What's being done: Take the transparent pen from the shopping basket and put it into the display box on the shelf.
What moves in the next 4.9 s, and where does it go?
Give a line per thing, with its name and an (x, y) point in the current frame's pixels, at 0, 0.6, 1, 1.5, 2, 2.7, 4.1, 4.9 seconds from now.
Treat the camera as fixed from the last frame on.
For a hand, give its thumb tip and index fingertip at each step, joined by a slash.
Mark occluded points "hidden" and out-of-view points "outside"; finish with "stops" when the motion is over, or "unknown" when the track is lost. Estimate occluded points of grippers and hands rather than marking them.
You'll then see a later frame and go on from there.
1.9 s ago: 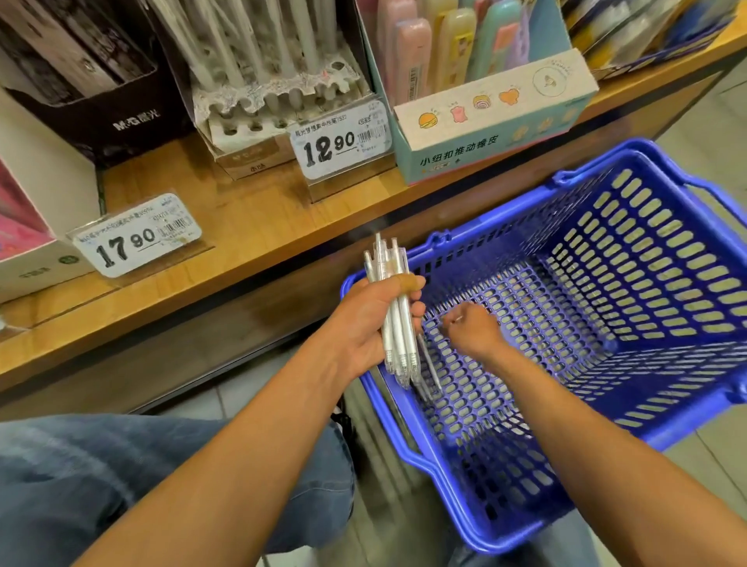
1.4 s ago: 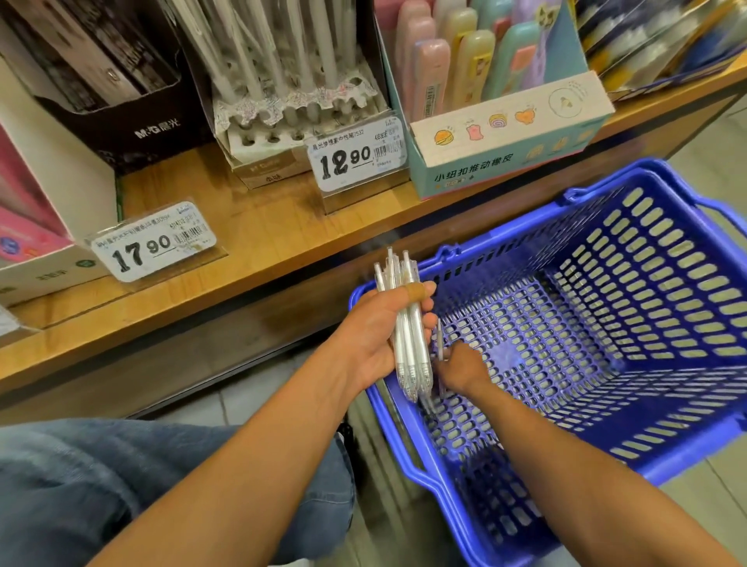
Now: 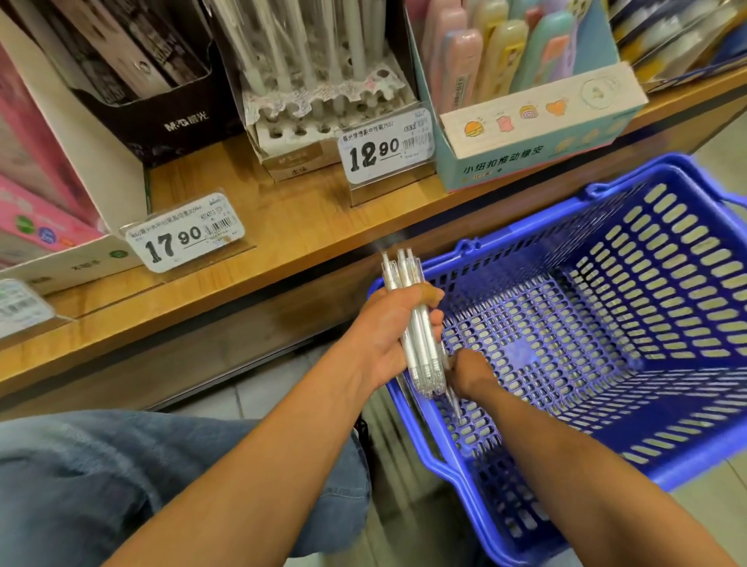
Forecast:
bunch of transparent pens: (416, 324) (431, 327) (406, 333) (425, 336) hidden hidden hidden hidden
transparent pen: (449, 386) (448, 351) hidden hidden hidden hidden hidden hidden
transparent pen: hidden hidden (440, 381) (465, 364) outside hidden hidden hidden
left hand: (443, 301)/(439, 296) (477, 283)/(477, 297) (434, 309)/(433, 308) (451, 315)/(448, 313) unknown
right hand: (441, 371)/(455, 374) (443, 310)/(445, 312) (436, 357)/(441, 364) (461, 351)/(470, 353) outside unknown

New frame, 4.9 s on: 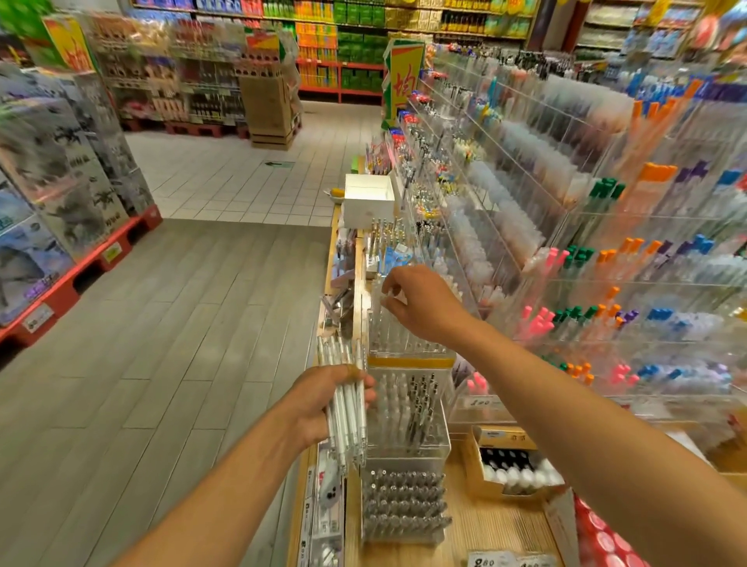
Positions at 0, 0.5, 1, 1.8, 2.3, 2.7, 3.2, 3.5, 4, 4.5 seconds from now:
bunch of transparent pens: (343, 400) (337, 378) (327, 383) (331, 393) (333, 395) (358, 389) (371, 403) (367, 401) (374, 402) (385, 408)
transparent pen: hidden hidden hidden hidden hidden (379, 381) (470, 310) (457, 317) (455, 323) hidden
left hand: (366, 382)/(374, 387) (364, 354)/(372, 358) (354, 358)/(363, 361) (350, 372)/(355, 373) (364, 367)/(372, 374) (391, 360)/(404, 367) (396, 379)/(402, 379) (392, 377)/(400, 379) (401, 379)/(405, 381) (417, 381)/(422, 383)
right hand: (384, 294)/(386, 288) (363, 309)/(360, 307) (391, 257)/(389, 256) (374, 278)/(379, 272) (369, 301)/(372, 285) (394, 327)/(389, 337) (483, 273)/(484, 278) (457, 295)/(462, 295) (454, 314)/(471, 310) (412, 353)/(411, 364)

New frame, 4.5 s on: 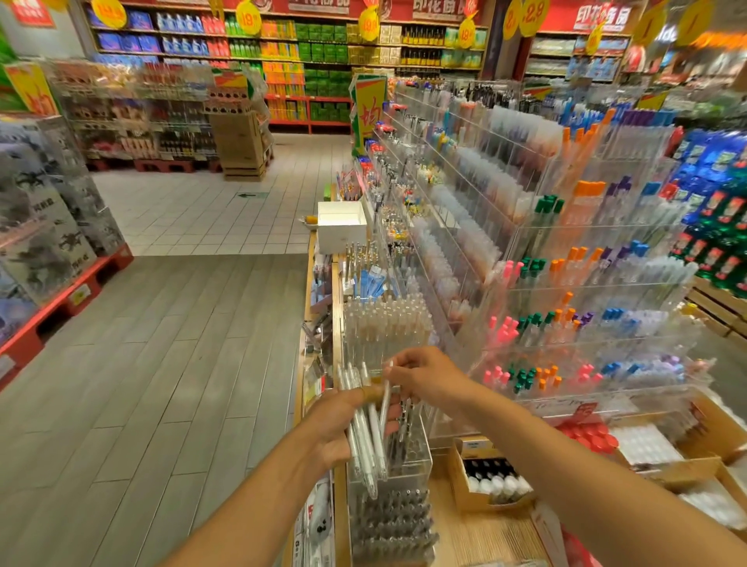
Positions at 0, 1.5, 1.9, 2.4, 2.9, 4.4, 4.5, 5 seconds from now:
bunch of transparent pens: (362, 428) (354, 432) (358, 428) (356, 433) (353, 443) (356, 415) (356, 417) (348, 432)
transparent pen: (384, 412) (412, 335) hidden hidden hidden hidden hidden hidden
transparent pen: hidden (368, 415) (378, 409) (403, 361) (411, 326) hidden hidden hidden
transparent pen: hidden hidden hidden hidden hidden (375, 394) (376, 394) (407, 332)
left hand: (390, 397)/(397, 399) (376, 402)/(384, 407) (389, 393)/(396, 400) (372, 399)/(375, 406) (367, 409)/(371, 416) (379, 368)/(396, 384) (379, 368)/(395, 384) (366, 402)/(378, 403)
right hand: (384, 370)/(384, 381) (410, 326)/(409, 318) (376, 368)/(380, 373) (416, 325)/(411, 322) (415, 301)/(410, 295) (375, 352)/(377, 350) (376, 347)/(377, 344) (408, 306)/(409, 304)

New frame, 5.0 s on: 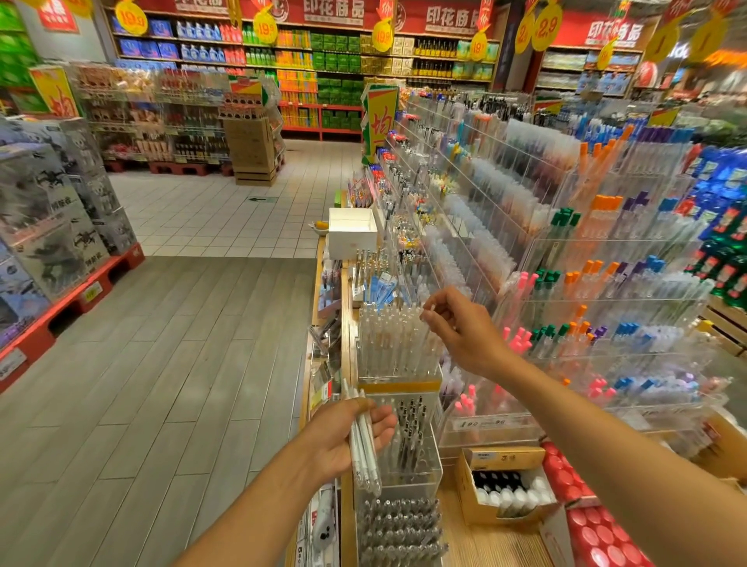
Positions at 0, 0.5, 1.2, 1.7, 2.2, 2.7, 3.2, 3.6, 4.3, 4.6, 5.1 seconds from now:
bunch of transparent pens: (362, 437) (359, 435) (364, 431) (374, 423) (354, 439) (357, 434) (352, 434) (360, 429) (360, 428) (360, 433) (356, 435)
transparent pen: hidden hidden (376, 428) (393, 419) (418, 328) (406, 335) (401, 346) hidden hidden hidden hidden
transparent pen: hidden hidden hidden hidden hidden hidden hidden hidden (378, 396) (384, 375) (394, 331)
left hand: (380, 408)/(392, 409) (373, 405)/(378, 404) (387, 397)/(395, 400) (398, 389)/(408, 399) (368, 415)/(379, 415) (370, 408)/(379, 409) (367, 405)/(375, 406) (374, 397)/(388, 408) (381, 383)/(394, 386) (374, 385)/(390, 386) (366, 399)/(375, 400)
right hand: (425, 313)/(426, 311) (409, 318)/(410, 318) (388, 351)/(389, 349) (390, 367)/(394, 379) (424, 299)/(421, 300) (409, 307)/(407, 305) (401, 323)/(398, 321) (392, 334)/(390, 321) (388, 353)/(375, 349) (397, 327)/(392, 329) (393, 306)/(394, 307)

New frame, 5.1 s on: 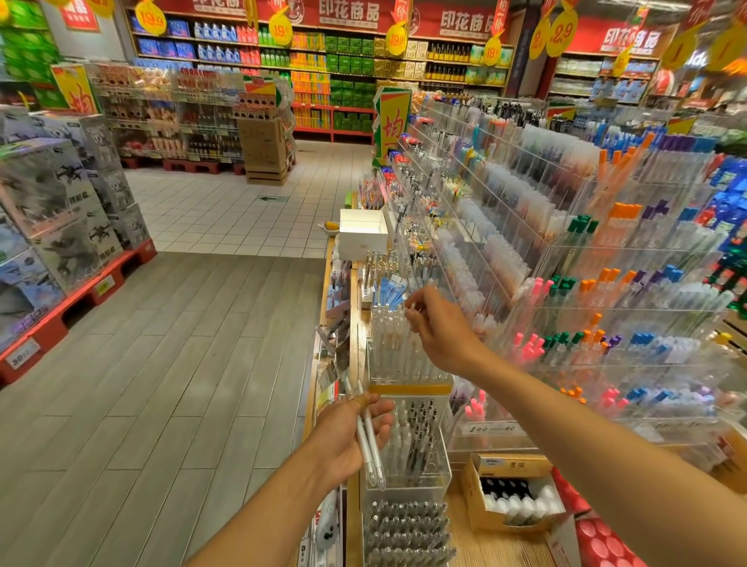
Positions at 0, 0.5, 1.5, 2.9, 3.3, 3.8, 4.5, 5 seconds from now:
transparent pen: (409, 333) (400, 349) hidden hidden hidden hidden hidden hidden
transparent pen: hidden hidden (382, 417) (389, 350) hidden hidden hidden hidden
transparent pen: hidden hidden hidden (351, 444) (353, 417) (358, 344) (373, 350) (377, 353)
left hand: (378, 400)/(387, 401) (371, 403)/(381, 400) (391, 391)/(406, 391) (360, 386)/(375, 398) (360, 372)/(377, 375) (355, 330)/(360, 327) (376, 349)/(371, 345) (381, 352)/(376, 344)
right hand: (408, 308)/(409, 309) (394, 325)/(396, 322) (382, 374)/(386, 383) (389, 332)/(386, 327) (394, 337)/(390, 320) (447, 346)/(459, 327) (441, 373)/(444, 353) (441, 374)/(444, 354)

